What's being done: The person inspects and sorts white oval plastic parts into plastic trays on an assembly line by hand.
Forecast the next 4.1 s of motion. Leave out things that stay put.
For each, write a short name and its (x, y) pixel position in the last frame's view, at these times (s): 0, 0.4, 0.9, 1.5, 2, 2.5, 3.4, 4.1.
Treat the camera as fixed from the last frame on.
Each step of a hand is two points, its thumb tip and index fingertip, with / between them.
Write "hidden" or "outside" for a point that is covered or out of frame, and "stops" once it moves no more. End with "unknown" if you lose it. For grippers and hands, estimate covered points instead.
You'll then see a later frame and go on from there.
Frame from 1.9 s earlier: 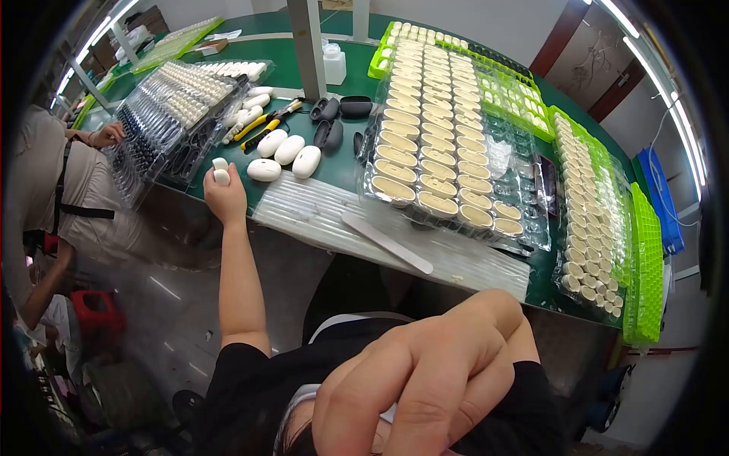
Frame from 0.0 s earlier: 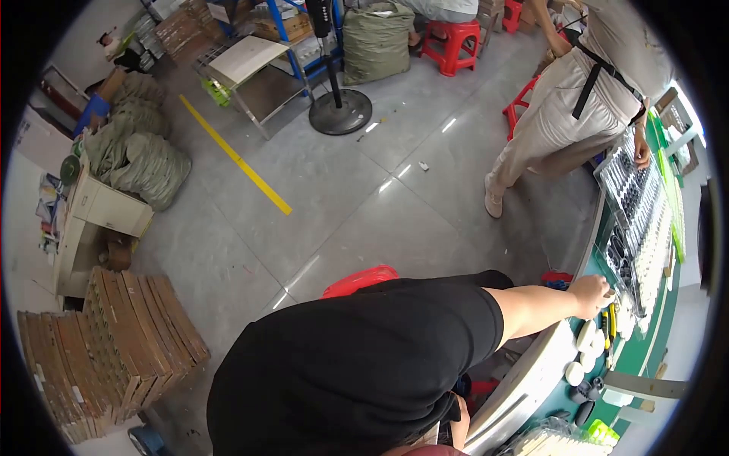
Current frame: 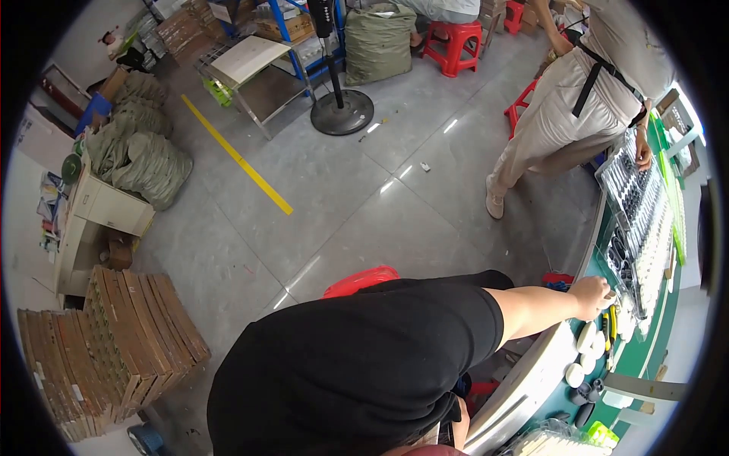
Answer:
white oval earbud case pieces: (609, 295) (611, 300) (608, 294) (608, 295) (607, 292) (604, 299) (591, 288) (638, 241)
left hand: (596, 303)/(599, 295) (598, 307)/(599, 298) (595, 301)/(597, 293) (595, 302)/(597, 294) (594, 301)/(596, 293) (592, 301)/(597, 294) (591, 293)/(591, 283) (635, 251)/(639, 232)
right hand: (445, 404)/(447, 390) (442, 401)/(445, 390) (442, 403)/(442, 391) (439, 407)/(439, 395) (448, 405)/(451, 392) (520, 441)/(507, 404) (436, 397)/(438, 386) (429, 395)/(433, 386)

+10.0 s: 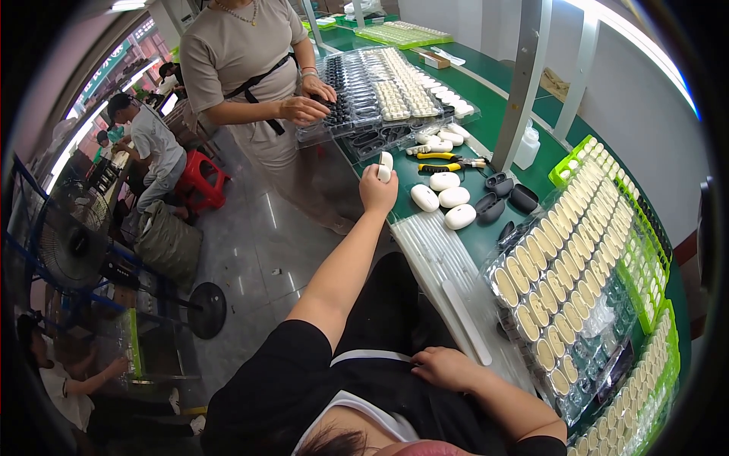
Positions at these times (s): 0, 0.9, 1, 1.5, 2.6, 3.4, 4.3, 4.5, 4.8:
white oval earbud case pieces: (385, 168) (387, 166) (384, 165) (381, 149) (352, 113) (395, 170) stops
left hand: (392, 172)/(382, 174) (394, 170)/(382, 172) (392, 169)/(382, 171) (389, 155)/(377, 155) (365, 116)/(355, 118) (402, 173)/(389, 173) stops

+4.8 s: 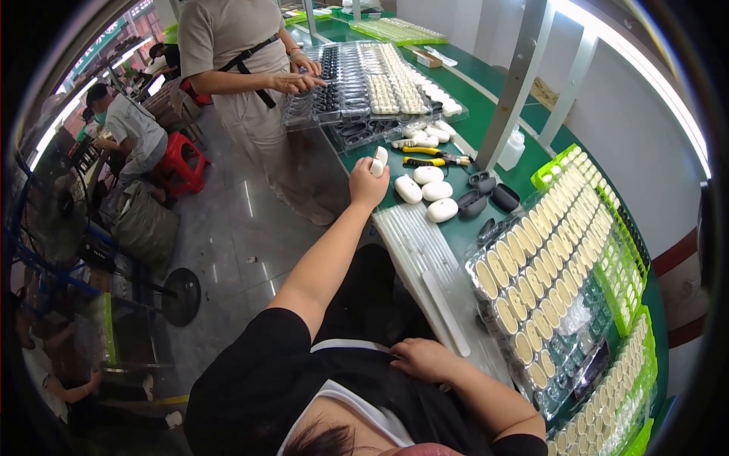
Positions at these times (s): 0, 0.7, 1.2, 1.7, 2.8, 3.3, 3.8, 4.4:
white oval earbud case pieces: (378, 162) (339, 102) (325, 73) (333, 39) (358, 79) (370, 152) stops
left hand: (385, 168)/(375, 168) (350, 110)/(337, 106) (332, 79)/(317, 73) (347, 45)/(334, 47) (372, 85)/(363, 84) (378, 157)/(368, 159) stops

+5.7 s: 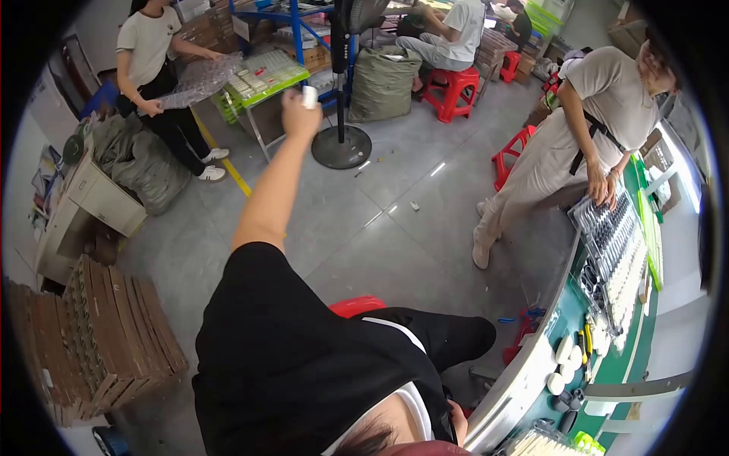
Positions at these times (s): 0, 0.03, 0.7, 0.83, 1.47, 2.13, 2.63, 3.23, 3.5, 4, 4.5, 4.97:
white oval earbud case pieces: (309, 97) (300, 96) (225, 124) (224, 125) (228, 132) (583, 255) (596, 252) (606, 194) (606, 235) (477, 271) (428, 293) (422, 284)
left hand: (320, 107)/(308, 101) (308, 103)/(295, 97) (230, 128)/(221, 129) (229, 129)/(220, 130) (237, 135)/(226, 134) (579, 271)/(586, 242) (595, 267)/(595, 239) (613, 205)/(609, 198) (606, 253)/(607, 250) (476, 295)/(474, 280) (424, 314)/(422, 301) (419, 306)/(415, 291)
right hand: (436, 407)/(441, 399) (437, 407)/(440, 400) (429, 408)/(430, 399) (427, 407)/(429, 398) (427, 408)/(427, 398) (424, 408)/(425, 398) (426, 409)/(426, 394) (427, 411)/(429, 399) (436, 412)/(438, 402) (441, 408)/(447, 401) (453, 399)/(454, 389) (451, 399)/(453, 390)

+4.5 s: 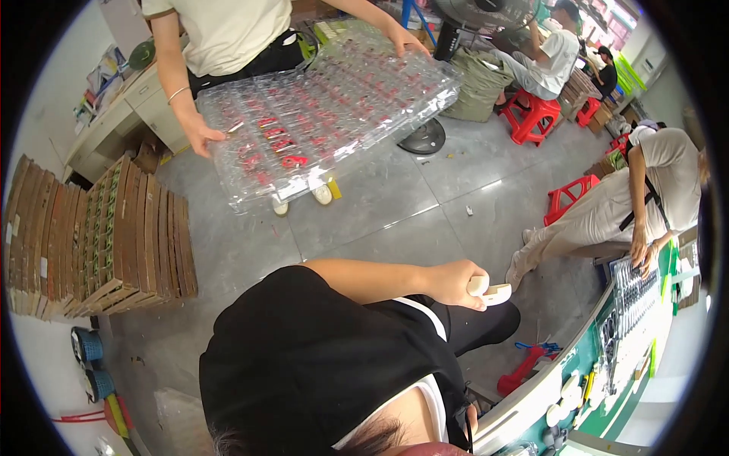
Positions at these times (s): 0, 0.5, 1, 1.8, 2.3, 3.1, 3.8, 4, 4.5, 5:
white oval earbud case pieces: (487, 291) (486, 280) (483, 282) (478, 279) (490, 237) (608, 328) (607, 361) (607, 359) (606, 354) (607, 349)
left hand: (478, 309)/(478, 297) (478, 300)/(476, 286) (475, 302)/(474, 288) (470, 296)/(471, 283) (486, 254)/(482, 243) (599, 339)/(612, 322) (592, 368)/(602, 362) (595, 362)/(603, 358) (591, 361)/(601, 357) (591, 356)/(601, 351)

